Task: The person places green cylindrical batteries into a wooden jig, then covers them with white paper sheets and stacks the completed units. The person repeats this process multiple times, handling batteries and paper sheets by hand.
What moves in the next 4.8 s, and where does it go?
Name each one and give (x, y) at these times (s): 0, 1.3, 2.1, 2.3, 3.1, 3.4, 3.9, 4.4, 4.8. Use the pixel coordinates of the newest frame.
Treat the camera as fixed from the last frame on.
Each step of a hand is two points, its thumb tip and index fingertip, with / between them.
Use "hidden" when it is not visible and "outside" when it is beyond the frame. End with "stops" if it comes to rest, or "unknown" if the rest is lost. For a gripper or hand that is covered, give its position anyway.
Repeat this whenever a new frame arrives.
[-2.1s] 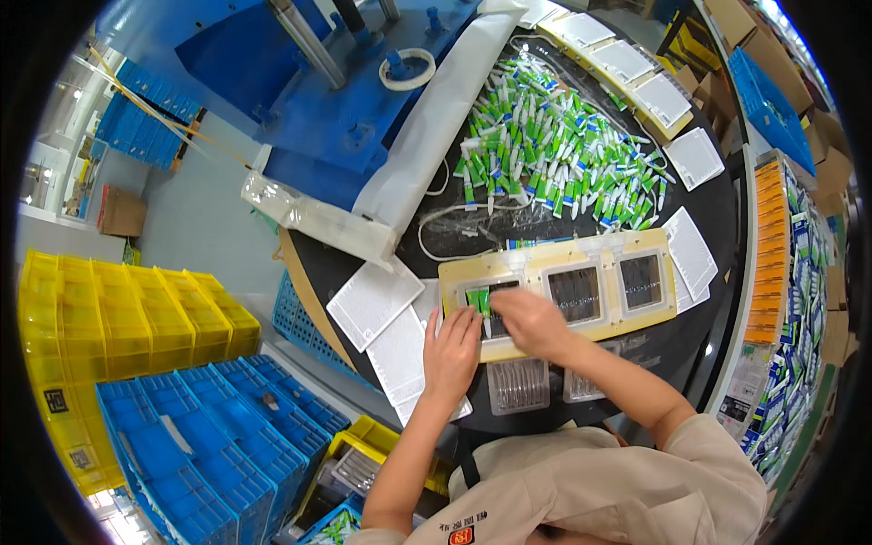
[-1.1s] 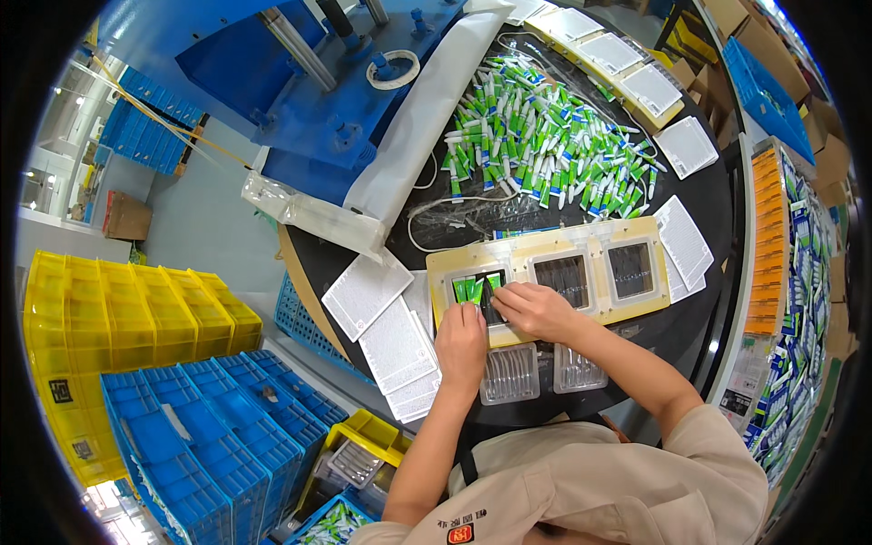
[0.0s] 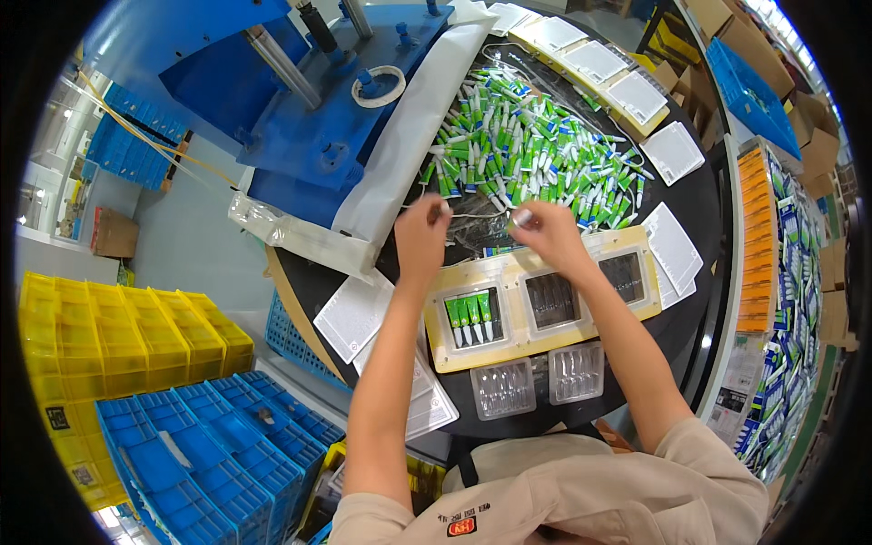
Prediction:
green and white tube: (437, 211) (491, 312) stops
green and white tube: (519, 218) (532, 289) (535, 296) stops
green and white tube: hidden hidden hidden hidden (528, 316) (553, 295) (549, 293) stops
green and white tube: hidden hidden hidden hidden (566, 259) (565, 291) (560, 288) (554, 289) (555, 293)
left hand: (449, 215)/(445, 204) (489, 340)/(487, 320) (481, 335)/(470, 307) (495, 236)/(490, 222) (510, 300)/(513, 284) (543, 332)/(554, 313) (538, 332)/(547, 314) (528, 333)/(541, 313) (543, 337)/(549, 306)
right hand: (512, 232)/(515, 220) (503, 323)/(493, 305) (523, 293)/(523, 281) (538, 193)/(547, 200) (578, 267)/(577, 257) (566, 311)/(567, 299) (561, 307)/(563, 297) (554, 303)/(556, 295) (546, 223)/(541, 218)

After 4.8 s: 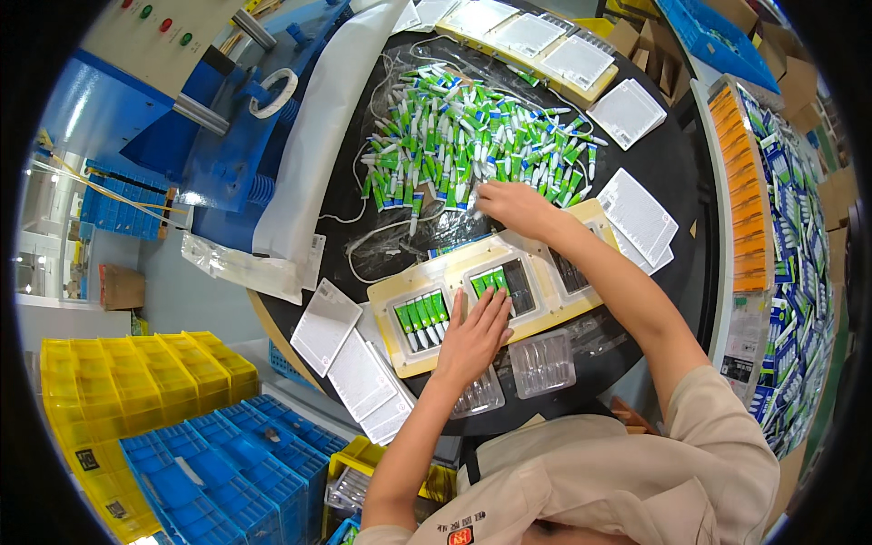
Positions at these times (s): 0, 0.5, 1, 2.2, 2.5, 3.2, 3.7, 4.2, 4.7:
green and white tube: (477, 198) (509, 278) (513, 285) stops
green and white tube: hidden hidden (484, 189) (523, 279) stops
green and white tube: hidden hidden hidden hidden (495, 192) (564, 261) stops
green and white tube: hidden hidden hidden hidden (544, 181) (575, 254) stops
left hand: (508, 330)/(508, 299) (509, 333)/(508, 299) (521, 333)/(518, 297) (500, 200)/(483, 203) (492, 201)/(478, 203) (557, 280)/(548, 271) (561, 292)/(557, 273) (555, 296)/(559, 270) (527, 246)/(514, 227)
right hand: (493, 214)/(487, 209) (527, 301)/(514, 292) (495, 200)/(495, 199) (523, 185)/(543, 182) (536, 182)/(542, 184) (570, 279)/(572, 264) (569, 282)/(567, 262) (564, 279)/(564, 259) (571, 211)/(569, 202)

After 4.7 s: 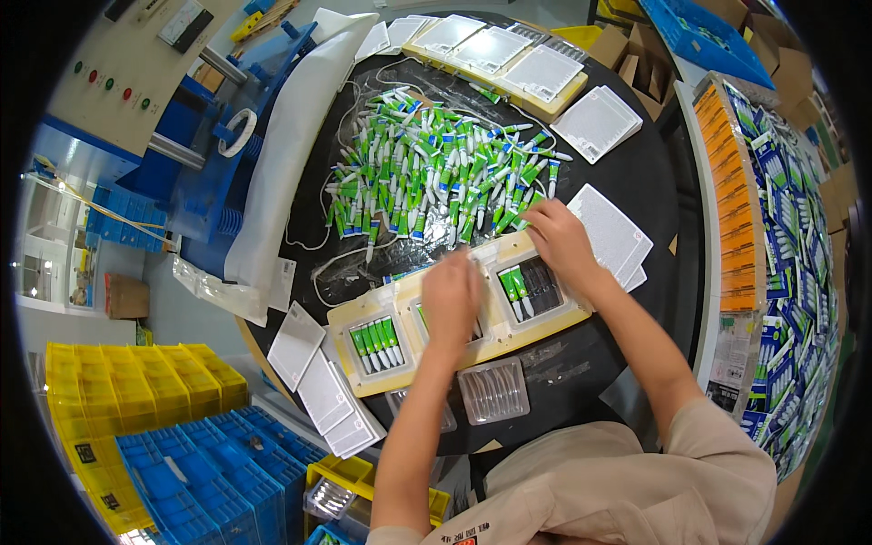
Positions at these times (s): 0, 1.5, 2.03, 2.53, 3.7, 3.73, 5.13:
green and white tube: hidden hidden hidden (555, 177) (552, 174) (552, 173) (543, 267)
left hand: (480, 271)/(467, 253) (517, 309)/(533, 285) (522, 337)/(520, 301) (523, 336)/(523, 299) (545, 338)/(544, 289) (545, 337)/(544, 288) (528, 326)/(518, 282)
right hand: (529, 233)/(526, 224) (542, 303)/(542, 290) (531, 305)/(533, 285) (552, 300)/(549, 287) (546, 215)/(539, 206) (545, 216)/(538, 208) (547, 304)/(541, 279)

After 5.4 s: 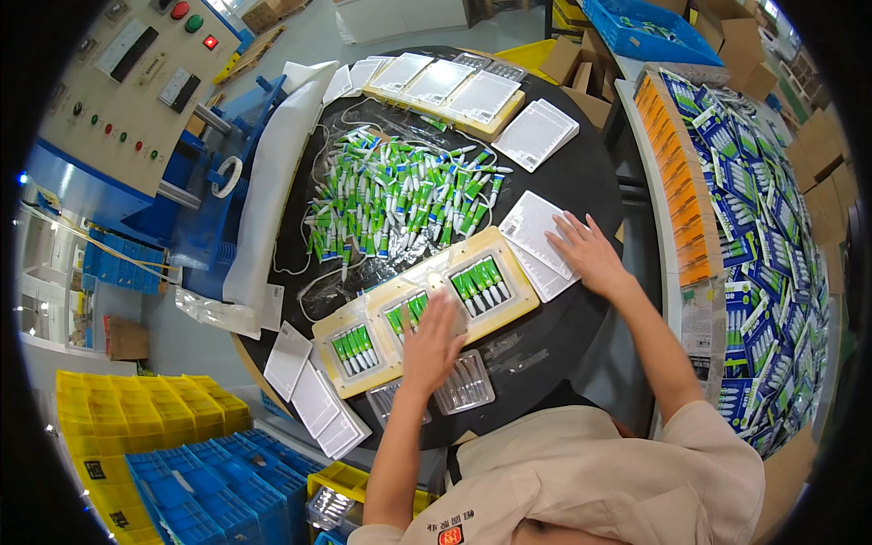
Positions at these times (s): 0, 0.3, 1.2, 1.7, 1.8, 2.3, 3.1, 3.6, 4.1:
white backing card: (541, 229) (550, 247) (415, 328) (425, 322) (425, 322) (425, 322) (418, 324) stops
white backing card: (287, 360) (288, 356) (282, 366) (355, 347) stops
white backing card: (549, 278) (549, 278) (549, 278) (546, 249) (548, 249) (550, 259) (481, 299) stops
left hand: (463, 337)/(449, 303) (294, 393)/(280, 364) (294, 391)/(289, 371) (390, 386)/(385, 364) (389, 383)/(384, 361) (372, 436)/(348, 416) (431, 376)/(427, 346) (413, 370)/(432, 339) (393, 390)/(378, 358)
right hand: (574, 255)/(550, 231) (594, 259)/(575, 243) (461, 346)/(438, 327) (575, 283)/(562, 261) (579, 284)/(566, 263) (586, 286)/(573, 274) (506, 333)/(496, 314) (473, 320)/(470, 281) (413, 348)/(401, 307)

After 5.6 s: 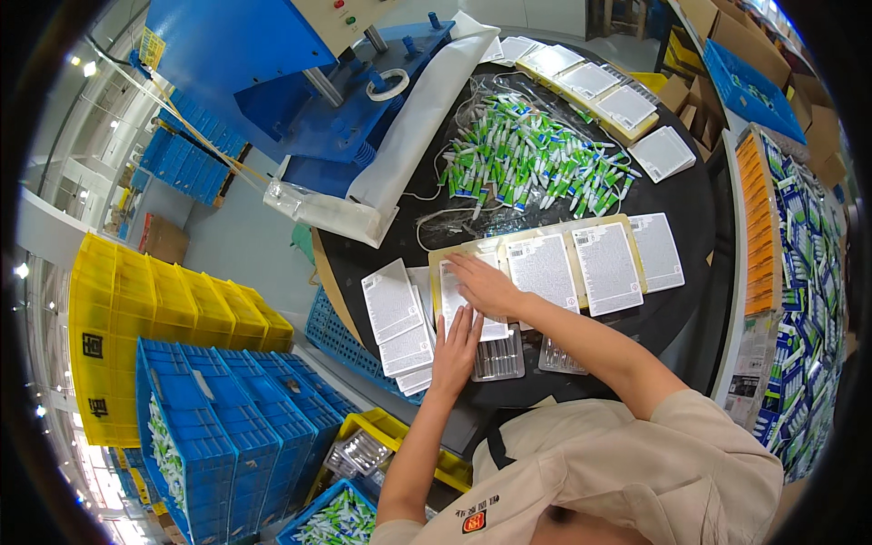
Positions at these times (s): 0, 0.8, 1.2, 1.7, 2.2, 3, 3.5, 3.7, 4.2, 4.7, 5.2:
round black turntable: (518, 211) (518, 211) (518, 211) (503, 207) (515, 200) (503, 213) (498, 195) (501, 191) (523, 208) stops
bunch of sealed blister packs: hidden hidden hidden hidden hidden (572, 263) (597, 263) (625, 279) (714, 240) hidden hidden
left hand: (470, 340)/(478, 313) (491, 338)/(477, 305) (489, 329)/(489, 303) (561, 323)/(563, 297) (407, 404)/(422, 397) (363, 350)/(381, 338) (339, 321)/(358, 316) (350, 338)/(366, 332) (486, 386)/(486, 368) (484, 388)/(486, 384) (493, 380)/(493, 378)
right hand: (459, 290)/(448, 267) (457, 292)/(445, 268) (546, 223)/(537, 202) (700, 263)/(690, 263) (646, 357)/(639, 361) (590, 311)/(582, 281) (599, 307)/(596, 274) (629, 316)/(626, 285) (733, 274)/(736, 265) (651, 320)/(654, 309) (565, 376)/(572, 367)

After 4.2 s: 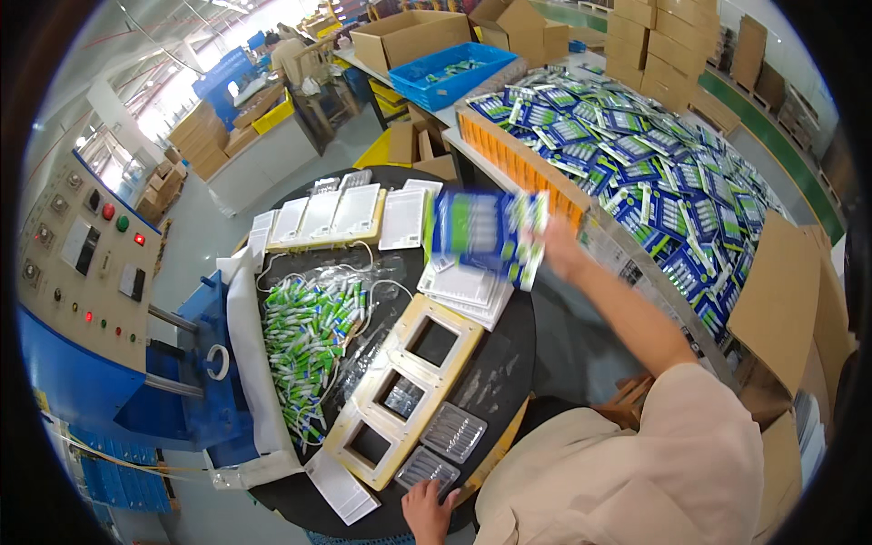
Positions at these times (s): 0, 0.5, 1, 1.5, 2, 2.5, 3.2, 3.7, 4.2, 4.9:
green and white tube: hidden hidden hidden hidden hidden hidden hidden hidden (315, 414) (368, 442)
clear plastic blister tray: (426, 473) (425, 472) (419, 474) (364, 444) stops
clear plastic blister tray: (454, 432) (454, 432) (448, 437) (450, 434) (452, 431) (396, 397) stops
clear plastic blister tray: hidden hidden hidden hidden hidden (453, 432) (431, 341) (425, 342) stops
left hand: (447, 491)/(433, 482) (450, 493)/(449, 489) (444, 486)/(442, 485) (391, 458)/(387, 455) (390, 453)/(388, 446) (386, 458)/(383, 452) (454, 362)/(451, 357) (469, 360)/(445, 347) (321, 423)/(318, 429) (384, 456)/(369, 454)
right hand: (526, 235)/(521, 226) (498, 340)/(494, 329) (489, 433)/(486, 423) (487, 442)/(481, 434) (480, 436)/(480, 429) (427, 394)/(421, 392) (482, 307)/(474, 307) (445, 338)/(432, 328) (331, 413)/(329, 412) (393, 455)/(373, 444)

